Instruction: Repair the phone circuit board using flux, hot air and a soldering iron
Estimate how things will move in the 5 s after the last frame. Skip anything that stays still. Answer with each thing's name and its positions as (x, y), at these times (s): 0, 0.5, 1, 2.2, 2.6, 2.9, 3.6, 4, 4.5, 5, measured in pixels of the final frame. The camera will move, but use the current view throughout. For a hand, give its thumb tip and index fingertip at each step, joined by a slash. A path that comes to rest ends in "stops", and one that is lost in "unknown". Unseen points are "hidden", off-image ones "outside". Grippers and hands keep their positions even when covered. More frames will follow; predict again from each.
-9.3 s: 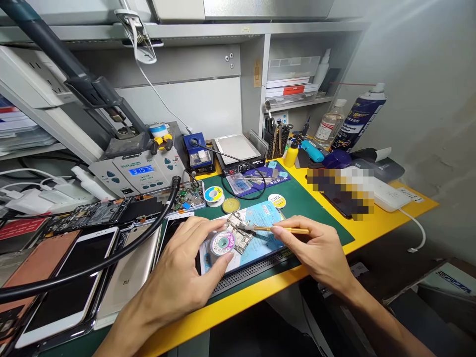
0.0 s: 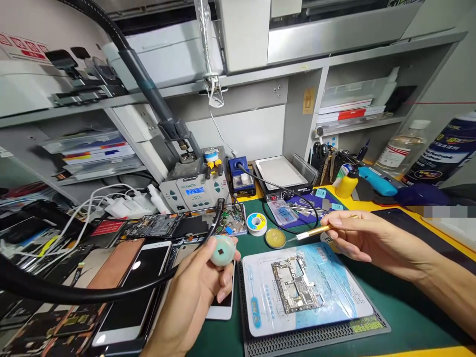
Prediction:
round desoldering wick spool: (222, 251) (229, 263) (246, 270) (244, 270) (236, 263) (232, 257) (232, 255) stops
gold-handled craft knife: (315, 231) (317, 232) (309, 242) (311, 240) (318, 231) (317, 227) (318, 226) (319, 227) (324, 221) (323, 222)
left hand: (219, 236)/(232, 249) (224, 245)/(238, 263) (255, 265)/(261, 279) (252, 263)/(261, 277) (242, 252)/(247, 263) (242, 249)/(245, 258) (239, 250)/(243, 256) (240, 251)/(242, 261) (236, 251)/(237, 253) (236, 252)/(234, 261)
right hand: (329, 220)/(323, 224) (327, 221)/(319, 225) (320, 231)/(314, 237) (323, 228)/(318, 236) (332, 225)/(324, 225) (330, 220)/(327, 222) (331, 221)/(330, 222) (330, 220)/(330, 223) (338, 216)/(336, 217) (337, 216)/(334, 218)

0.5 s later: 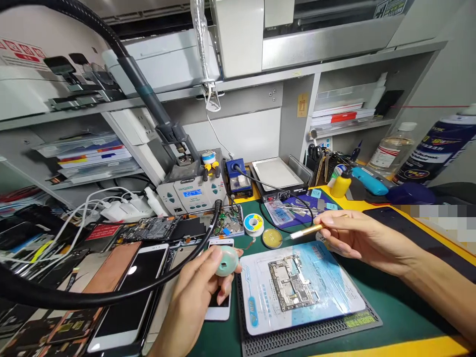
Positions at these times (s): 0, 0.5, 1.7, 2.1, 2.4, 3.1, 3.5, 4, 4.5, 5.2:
round desoldering wick spool: (225, 262) (237, 273) (238, 272) (230, 263) (226, 256) (227, 252) (227, 252) (222, 252) (221, 253) (235, 260)
gold-handled craft knife: (311, 230) (304, 239) (305, 238) (312, 229) (311, 225) (312, 224) (313, 225) (318, 219) (316, 220) (320, 218)
left hand: (221, 245)/(235, 262) (251, 263)/(257, 277) (249, 261)/(257, 275) (238, 251)/(244, 262) (239, 248)/(242, 257) (235, 249)/(240, 256) (236, 250)/(240, 261) (233, 251)/(234, 253) (232, 251)/(231, 261) (254, 271)/(244, 281)
right hand: (320, 218)/(313, 223) (314, 228)/(309, 235) (316, 226)/(312, 233) (325, 222)/(318, 223) (323, 218)/(321, 220) (324, 219)/(324, 220) (323, 218)/(323, 221) (330, 214)/(329, 215) (329, 214)/(327, 216) (333, 212)/(331, 213)

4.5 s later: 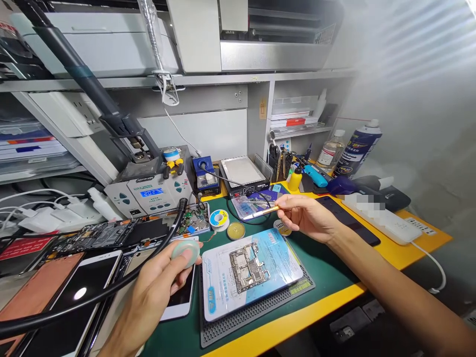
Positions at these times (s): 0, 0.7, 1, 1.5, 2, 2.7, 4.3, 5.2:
round desoldering wick spool: (185, 253) (199, 257) (210, 267) stops
gold-handled craft knife: (269, 210) (272, 208) (272, 208) (270, 211) (271, 212) (255, 263) (123, 209) (200, 210)
soldering iron: (205, 167) (205, 167) (205, 167) (205, 167) (205, 167) (205, 167) (198, 164) (267, 184)
left hand: (192, 247)/(193, 258) (211, 263)/(203, 274) (218, 272)/(215, 266) (216, 266)/(209, 261) (215, 264)/(209, 261) (227, 291)/(231, 266) (124, 211)/(128, 200) (198, 203)/(198, 205)
right hand: (278, 204)/(278, 206) (281, 202)/(280, 203) (282, 205)/(281, 206) (281, 207)/(282, 209) (280, 208)/(280, 210) (241, 275)/(248, 279) (188, 168)/(192, 160) (285, 169)/(282, 173)

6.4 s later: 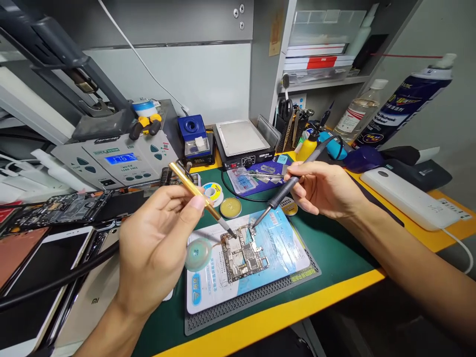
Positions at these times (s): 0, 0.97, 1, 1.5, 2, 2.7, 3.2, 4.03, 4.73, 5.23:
gold-handled craft knife: (202, 198) (208, 184) (216, 181) (223, 197) (229, 199) stops
soldering iron: (292, 181) (283, 191) (285, 189) (287, 187) (285, 192) stops
left hand: (205, 200)/(200, 189) (212, 178)/(210, 175) (221, 178)/(218, 174) (232, 194)/(223, 189) (235, 196)/(233, 196) (239, 197)/(235, 197) (237, 196)/(232, 196) stops
right hand: (286, 170)/(288, 179) (282, 170)/(282, 183) (282, 170)/(282, 184) (290, 175)/(291, 181) (276, 194)/(278, 198) (271, 194)/(279, 200) (268, 191)/(281, 208) (267, 195)/(280, 207) (267, 192)/(282, 206) (266, 198)/(281, 207)

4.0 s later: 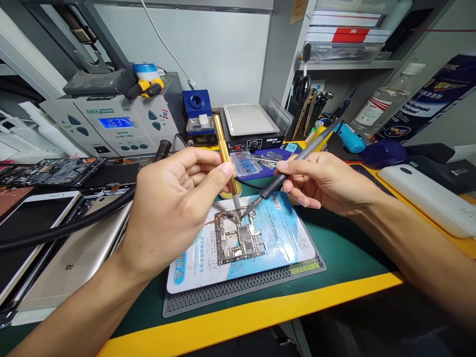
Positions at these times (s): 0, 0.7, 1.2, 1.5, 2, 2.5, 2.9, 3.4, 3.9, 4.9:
soldering iron: (291, 170) (293, 168) (293, 168) (293, 169) (295, 169) (295, 168) (293, 168) (291, 171) (289, 172) (309, 165)
left hand: (238, 165)/(232, 167) (238, 166)/(234, 168) (235, 166)/(233, 168) (236, 166)/(231, 169) (235, 167)/(227, 171) (241, 168)/(226, 161) (245, 171)/(232, 166) (247, 171)/(236, 171) (250, 171)/(234, 169) (245, 168)/(231, 169)
right hand: (273, 169)/(286, 187) (273, 166)/(290, 186) (273, 172)/(289, 187) (273, 166)/(290, 189) (277, 166)/(295, 183) (278, 166)/(292, 180) (273, 174)/(296, 191) (272, 168)/(301, 189) (271, 170)/(288, 182) (281, 172)/(287, 183)

